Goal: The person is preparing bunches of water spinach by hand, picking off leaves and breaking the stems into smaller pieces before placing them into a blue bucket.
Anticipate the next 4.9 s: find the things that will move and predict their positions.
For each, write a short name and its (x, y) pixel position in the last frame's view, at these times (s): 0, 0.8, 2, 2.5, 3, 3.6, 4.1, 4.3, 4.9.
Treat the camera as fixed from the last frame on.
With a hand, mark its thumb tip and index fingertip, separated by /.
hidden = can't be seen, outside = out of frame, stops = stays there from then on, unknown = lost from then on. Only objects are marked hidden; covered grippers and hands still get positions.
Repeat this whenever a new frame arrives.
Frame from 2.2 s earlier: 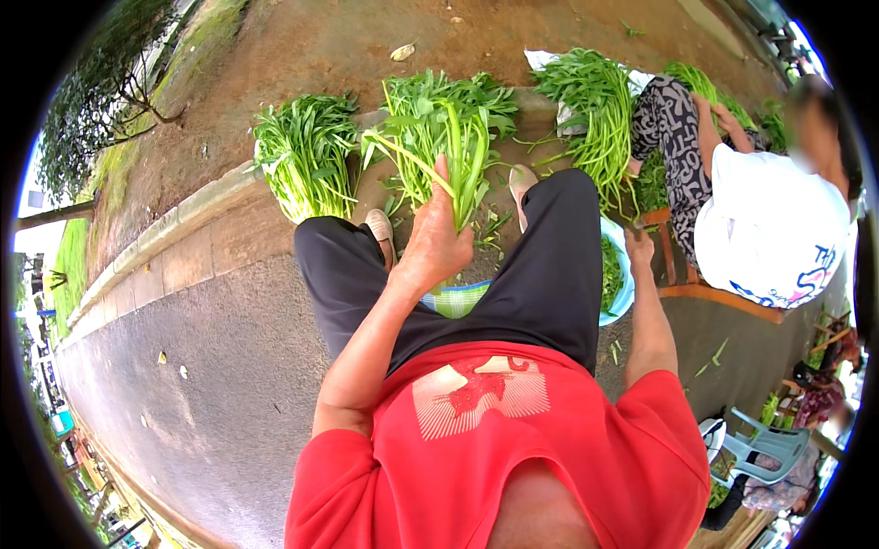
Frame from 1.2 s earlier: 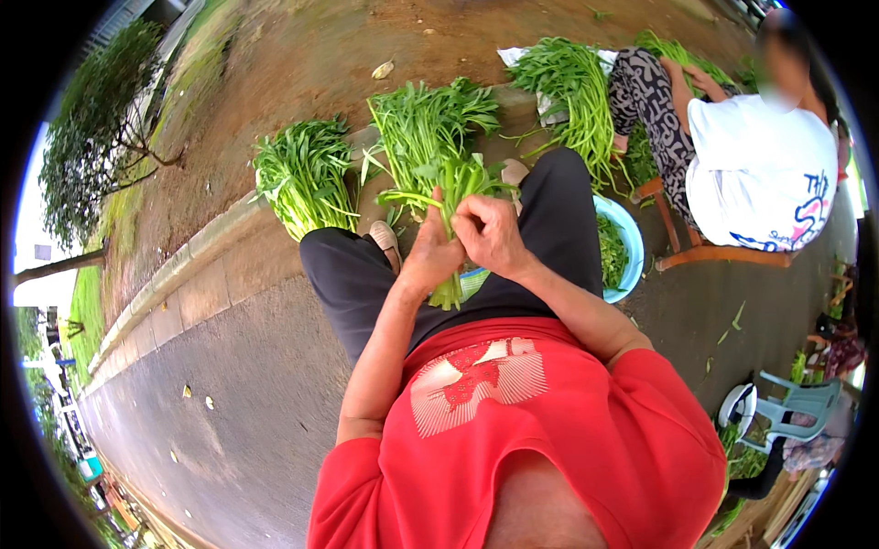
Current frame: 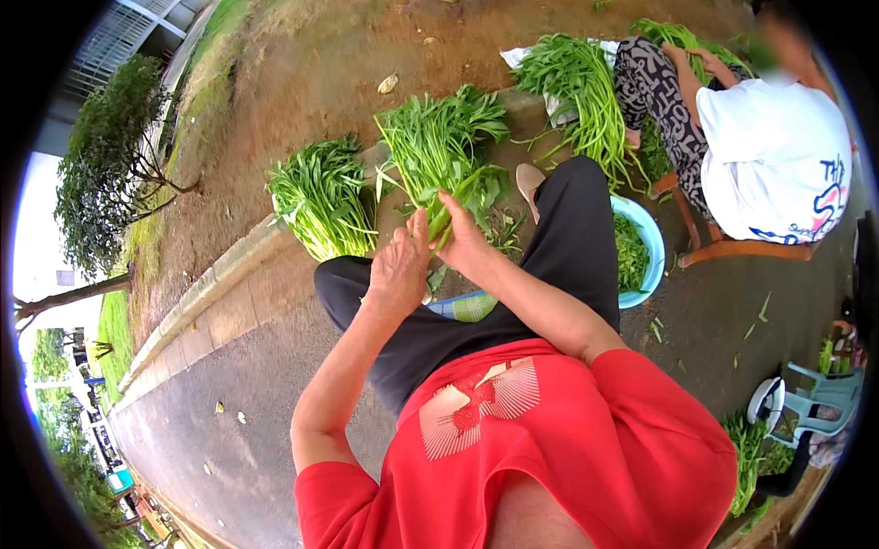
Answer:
bunch of water spinach: (450, 206) (450, 205) (467, 213) (308, 189) (273, 147) (338, 195) (344, 192) (340, 190) (345, 176)
left hand: (413, 265)/(416, 210) (458, 202)/(474, 206) (458, 293)/(450, 272) (353, 249)/(351, 247) (300, 182)/(295, 190) (370, 224)/(367, 232) (374, 227)/(363, 236) (370, 230)/(358, 238) (372, 202)/(366, 190)
right hand: (440, 191)/(428, 201) (436, 132)/(433, 144) (472, 179)/(469, 186) (467, 173)/(461, 193) (457, 216)/(450, 220) (470, 233)/(467, 236) (471, 239)/(467, 242) (470, 238)/(467, 242) (480, 227)/(479, 230)

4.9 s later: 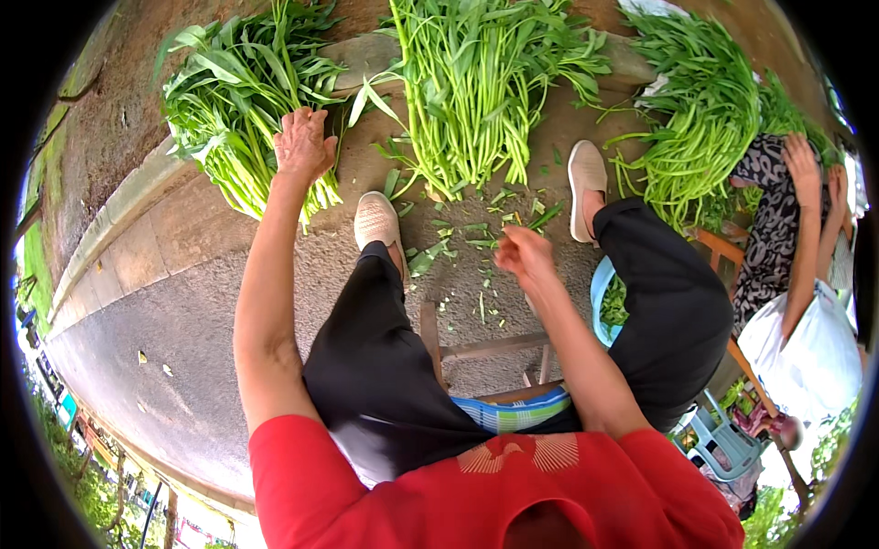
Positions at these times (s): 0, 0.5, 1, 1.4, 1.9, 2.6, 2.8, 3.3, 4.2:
single thick water spinach stalk: hidden (414, 115) (411, 111) (464, 67) (494, 85) (492, 55) (483, 54) (509, 71) (517, 102)
left hand: (334, 139)/(325, 111) (695, 449)/(698, 352) (709, 478)/(691, 445) (605, 363)/(617, 341) (497, 119)/(509, 120) (501, 95)/(515, 89) (486, 96)/(505, 89) (511, 120)/(516, 105) (518, 122)/(521, 132)
right hand: (507, 230)/(501, 229) (433, 191)/(441, 192) (431, 184)/(432, 189) (488, 120)/(467, 119) (522, 194)/(508, 214) (551, 148)/(526, 169) (555, 145)/(523, 160) (542, 143)/(526, 162) (536, 165)/(526, 172)

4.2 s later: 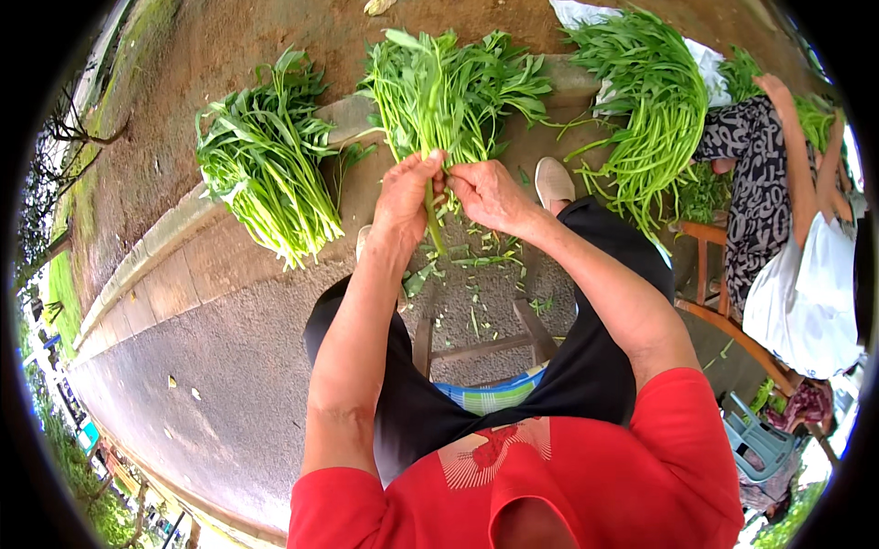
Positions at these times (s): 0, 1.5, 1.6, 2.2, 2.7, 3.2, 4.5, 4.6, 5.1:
single thick water spinach stalk: (431, 135) (317, 118) (309, 119) (366, 109) (398, 106) (417, 102) (353, 107) (360, 106) (408, 112)
left hand: (433, 149)/(439, 155) (322, 125)/(336, 126) (312, 126)/(325, 126) (389, 118)/(399, 115) (439, 134)/(436, 133) (457, 150)/(451, 150) (352, 136)/(369, 140) (357, 133)/(375, 138) (386, 165)/(407, 181)
right hand: (455, 177)/(451, 185) (465, 176)/(466, 195) (470, 173)/(469, 190) (461, 160)/(456, 161) (451, 194)/(449, 185) (464, 199)/(464, 195) (649, 259)/(650, 271) (650, 276)/(651, 287) (636, 140)/(623, 146)

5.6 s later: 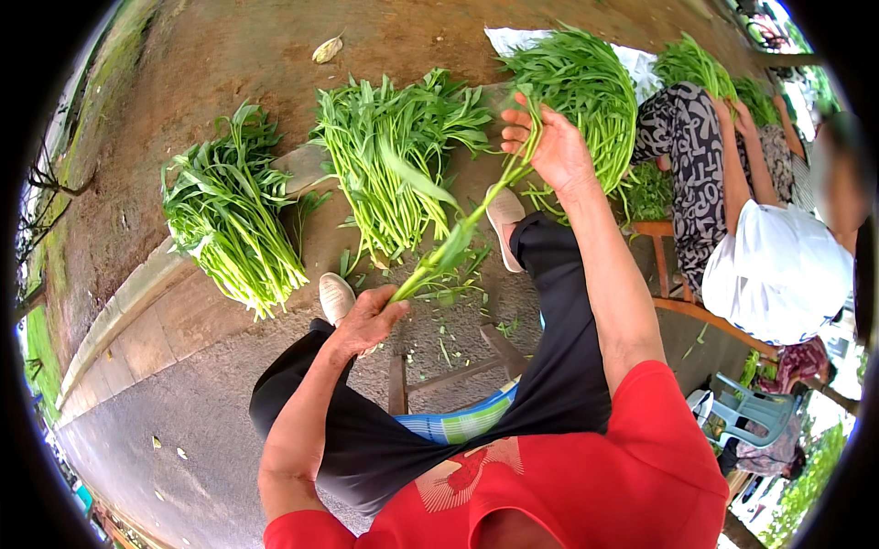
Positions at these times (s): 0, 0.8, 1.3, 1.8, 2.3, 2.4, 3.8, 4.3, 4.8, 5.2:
single thick water spinach stalk: (470, 222) (463, 200) (458, 211) (364, 197) (292, 201) (307, 212) (282, 225) stops
left hand: (407, 304)/(406, 313) (398, 309)/(402, 311) (396, 303)/(395, 317) (360, 268)/(369, 277) (323, 238)/(331, 230) (333, 244)/(343, 238) (300, 248)/(312, 237) stops
right hand: (543, 103)/(514, 99) (527, 100)/(516, 74) (531, 96)/(520, 81) (541, 90)/(550, 83) (435, 216)/(433, 213) (424, 225)/(424, 220) (409, 219)/(413, 217) (396, 220)/(406, 227) (398, 222)/(402, 219) (392, 219)/(390, 222)

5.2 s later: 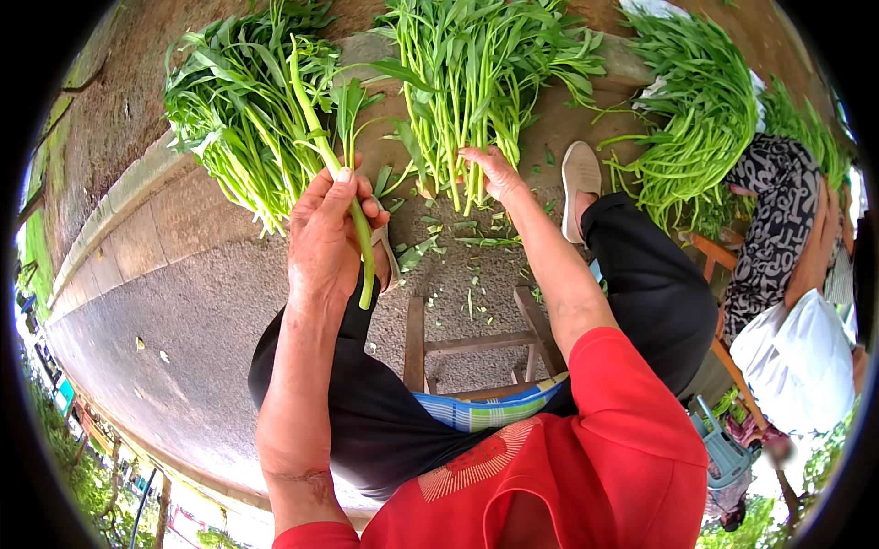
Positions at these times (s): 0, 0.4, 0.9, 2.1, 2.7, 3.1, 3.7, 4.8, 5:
single thick water spinach stalk: (321, 143) (320, 148) (319, 154) (405, 87) (426, 103) (451, 153) (453, 159) (400, 166) (408, 167)
bunch of water spinach: (475, 99) (470, 101) (460, 98) (721, 11) (551, 70) (504, 127) (506, 132) (398, 109) (408, 109)
left hand: (345, 171)/(362, 158) (338, 168)/(356, 155) (341, 174)/(358, 163) (461, 106)/(464, 110) (459, 116)/(497, 106) (431, 98)/(476, 118) (469, 98)/(494, 123) (404, 96)/(422, 92) (415, 98)/(432, 88)
right hand: (461, 149)/(454, 149) (451, 155)/(457, 153) (449, 150)/(458, 151) (664, 128)/(643, 87) (538, 169)/(513, 145) (498, 184)/(482, 166) (487, 195)/(482, 176) (526, 149)/(506, 140) (526, 152)/(512, 149)

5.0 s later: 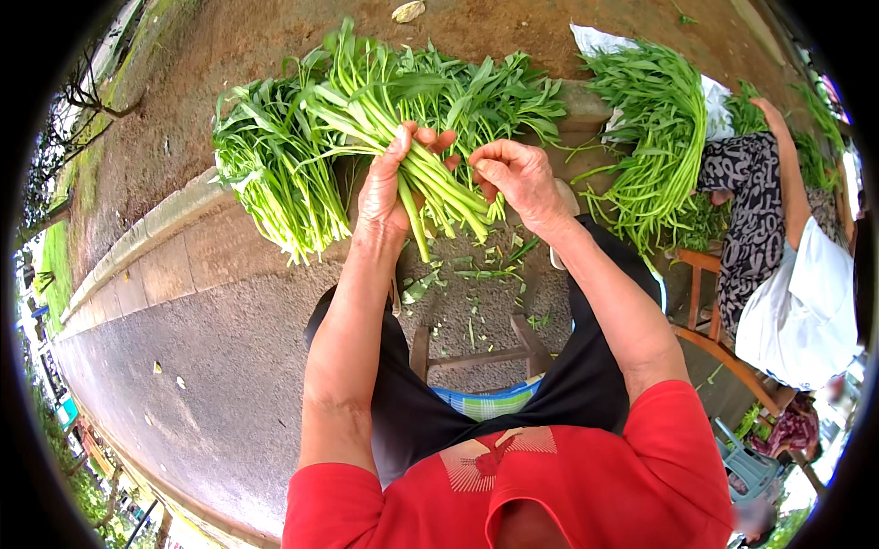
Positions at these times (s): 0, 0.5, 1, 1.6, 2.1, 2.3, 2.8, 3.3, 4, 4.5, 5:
single thick water spinach stalk: (400, 178) (424, 188) (428, 192) (428, 193) (426, 194) (421, 192) (430, 196) hidden hidden hidden hidden
bunch of water spinach: (396, 137) (420, 139) (426, 140) (412, 138) (415, 141) (407, 139) (422, 148) (435, 135) (456, 141) (472, 148) (479, 152)
left hand: (401, 133)/(412, 127) (440, 139)/(449, 140) (440, 140)/(449, 143) (437, 136)/(442, 143) (433, 136)/(441, 137) (424, 137)/(434, 137) (436, 138)/(446, 146) (483, 164)/(470, 160) (492, 175)/(483, 183) (499, 175)/(499, 175) (510, 205)/(505, 185)
right hand: (478, 163)/(470, 164) (469, 177)/(468, 180) (476, 178)/(478, 183) (456, 181)/(468, 180) (474, 179)/(475, 182) (471, 181)/(473, 183) (476, 196)/(472, 197) (504, 148)/(495, 150) (510, 146)/(501, 145) (512, 142)/(505, 140) (496, 156)/(503, 158)

